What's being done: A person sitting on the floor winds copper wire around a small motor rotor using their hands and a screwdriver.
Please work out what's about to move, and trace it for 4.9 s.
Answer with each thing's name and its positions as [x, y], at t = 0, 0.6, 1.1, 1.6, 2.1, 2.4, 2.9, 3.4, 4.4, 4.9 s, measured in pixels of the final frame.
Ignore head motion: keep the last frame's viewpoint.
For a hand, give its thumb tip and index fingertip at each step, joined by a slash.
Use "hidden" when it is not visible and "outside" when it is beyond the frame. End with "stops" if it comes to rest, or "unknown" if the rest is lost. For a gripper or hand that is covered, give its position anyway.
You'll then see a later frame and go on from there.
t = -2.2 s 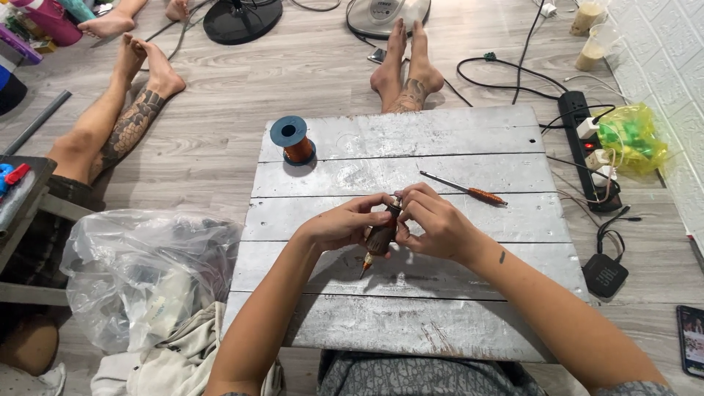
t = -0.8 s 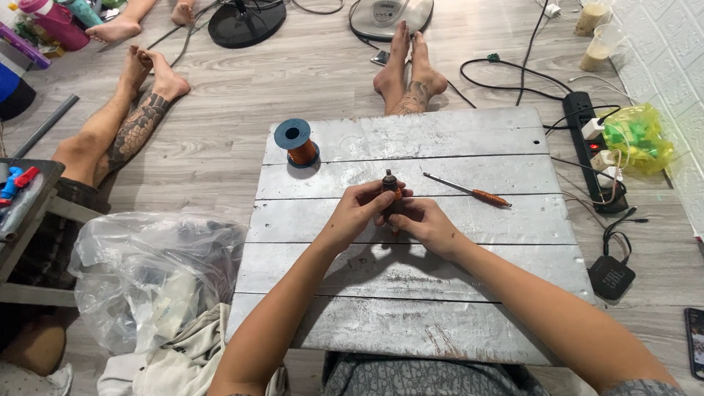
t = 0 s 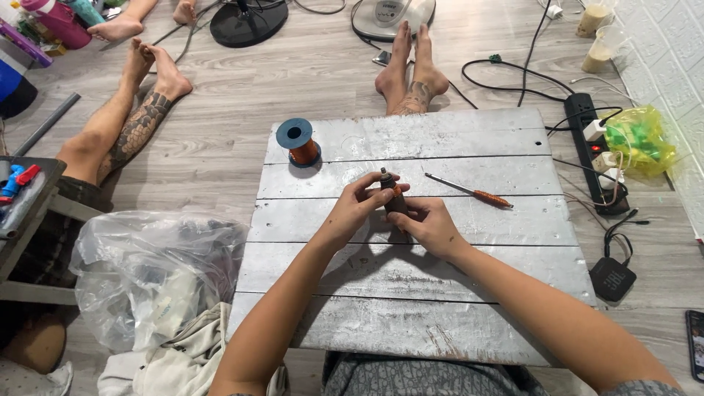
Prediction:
motor rotor with copper windings: [395, 201] [396, 200] [396, 201] [395, 198] [393, 197] [385, 201] [380, 193] [395, 205] [408, 203] [409, 202]
left hand: [394, 192]/[401, 175] [396, 191]/[402, 181] [396, 192]/[401, 181] [394, 190]/[399, 179] [391, 186]/[398, 177] [386, 180]/[390, 176] [373, 179]/[382, 177] [384, 186]/[398, 178] [406, 193]/[411, 185] [407, 192]/[410, 185]
right hand: [385, 216]/[395, 227] [387, 219]/[390, 216] [386, 220]/[390, 203] [384, 219]/[392, 199] [385, 216]/[391, 200] [389, 201]/[391, 182] [352, 250]/[347, 175] [411, 216]/[391, 227] [400, 217]/[407, 204] [401, 215]/[409, 200]

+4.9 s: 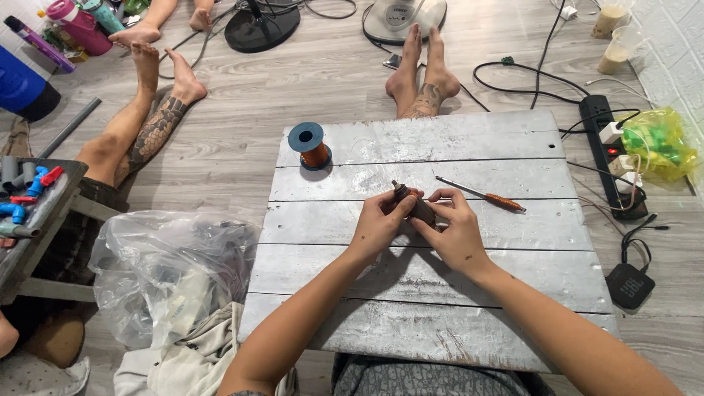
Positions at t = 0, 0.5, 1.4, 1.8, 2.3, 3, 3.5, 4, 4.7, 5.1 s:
motor rotor with copper windings: [418, 208] [423, 211] [424, 212] [424, 211] [420, 214] [421, 211] [427, 216] [424, 220] [436, 213] [435, 219]
left hand: [416, 198]/[419, 191] [420, 199]/[423, 190] [425, 205]/[428, 192] [422, 203]/[427, 193] [416, 199]/[423, 190] [419, 205]/[419, 190] [419, 218]/[413, 200] [410, 229]/[408, 212] [420, 222]/[413, 201] [419, 226]/[415, 210]
right hand: [411, 221]/[419, 205] [414, 224]/[429, 205] [415, 224]/[422, 217] [413, 226]/[421, 218] [421, 219]/[429, 237] [414, 227]/[426, 208] [420, 223]/[434, 208] [432, 229]/[435, 212] [437, 223]/[437, 191] [435, 230]/[437, 205]

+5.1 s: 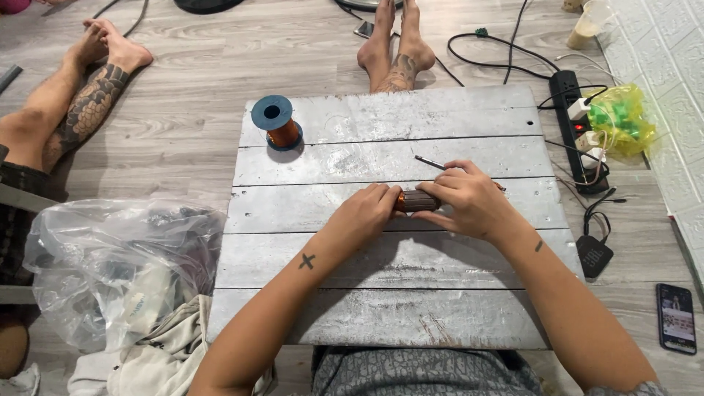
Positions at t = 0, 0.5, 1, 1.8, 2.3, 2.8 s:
motor rotor with copper windings: [418, 200] [409, 211] [412, 204] [392, 216] [394, 212] [394, 210]
left hand: [401, 208]/[396, 191] [398, 220]/[387, 222] [403, 215]/[388, 205] [409, 244]/[376, 243] [381, 216]/[364, 220] [373, 200]/[363, 209]
right hand: [418, 212]/[421, 186] [412, 211]/[411, 198] [416, 211]/[417, 188] [404, 216]/[398, 207] [410, 220]/[409, 172] [404, 211]/[394, 208]

